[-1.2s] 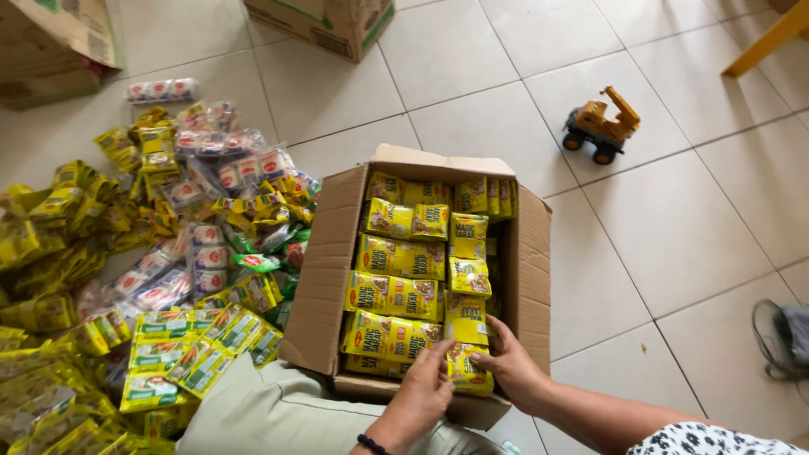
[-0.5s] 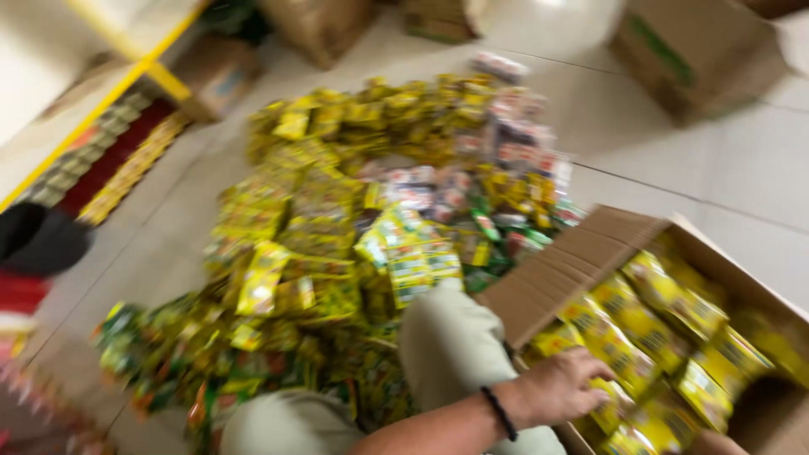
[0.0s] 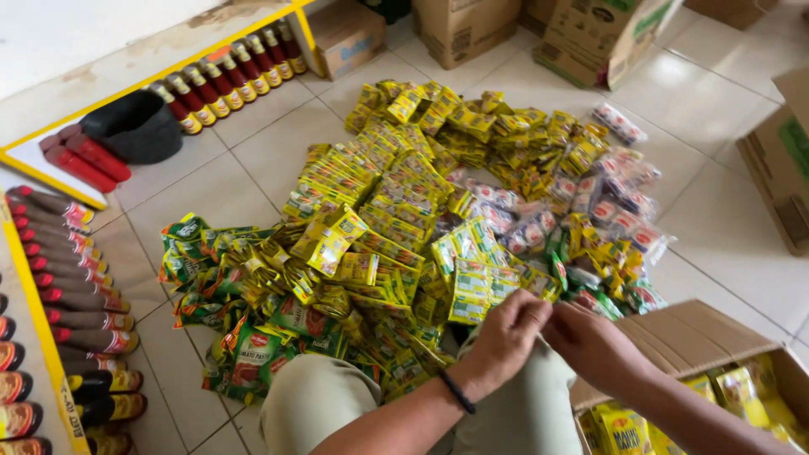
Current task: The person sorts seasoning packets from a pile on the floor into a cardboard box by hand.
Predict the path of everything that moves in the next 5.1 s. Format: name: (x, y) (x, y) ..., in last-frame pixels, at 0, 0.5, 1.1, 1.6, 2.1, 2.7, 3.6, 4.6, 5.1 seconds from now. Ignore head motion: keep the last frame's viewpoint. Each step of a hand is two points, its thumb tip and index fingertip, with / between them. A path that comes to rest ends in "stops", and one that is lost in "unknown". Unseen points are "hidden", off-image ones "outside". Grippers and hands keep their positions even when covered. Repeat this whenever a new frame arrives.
yellow Magic Sarap packet bundle: (335, 240) (335, 240) (351, 237) (358, 231) (368, 240) (377, 230) (563, 340) outside outside
yellow Magic Sarap packet bundle: hidden (303, 231) (303, 231) (303, 231) (321, 223) (335, 218) (533, 306) outside outside
left hand: (547, 309)/(544, 317) (367, 242)/(364, 242) (330, 246)/(308, 227) (337, 225)/(338, 231) (326, 247)/(299, 232) (334, 229)/(326, 220) (540, 349)/(545, 290) outside outside
right hand: (542, 330)/(547, 325) (378, 249)/(381, 247) (345, 237)/(344, 242) (352, 223)/(345, 234) (361, 233)/(366, 235) (372, 231)/(378, 219) (618, 373)/(619, 333) outside outside

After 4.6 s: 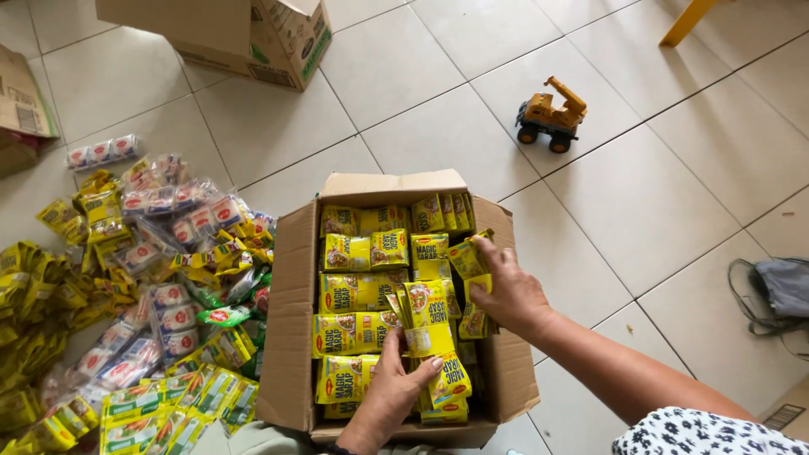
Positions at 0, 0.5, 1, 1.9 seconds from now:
yellow Magic Sarap packet bundle: (475, 269) (463, 286) (472, 327) (475, 271)
yellow Magic Sarap packet bundle: (427, 320) (431, 345) (423, 345) (437, 335)
left hand: (440, 358)/(421, 325) (438, 384)/(419, 357) (433, 387)/(415, 356) (484, 400)/(476, 348)
right hand: (471, 289)/(482, 237) (464, 301)/(467, 257) (463, 358)/(467, 317) (471, 284)/(486, 229)

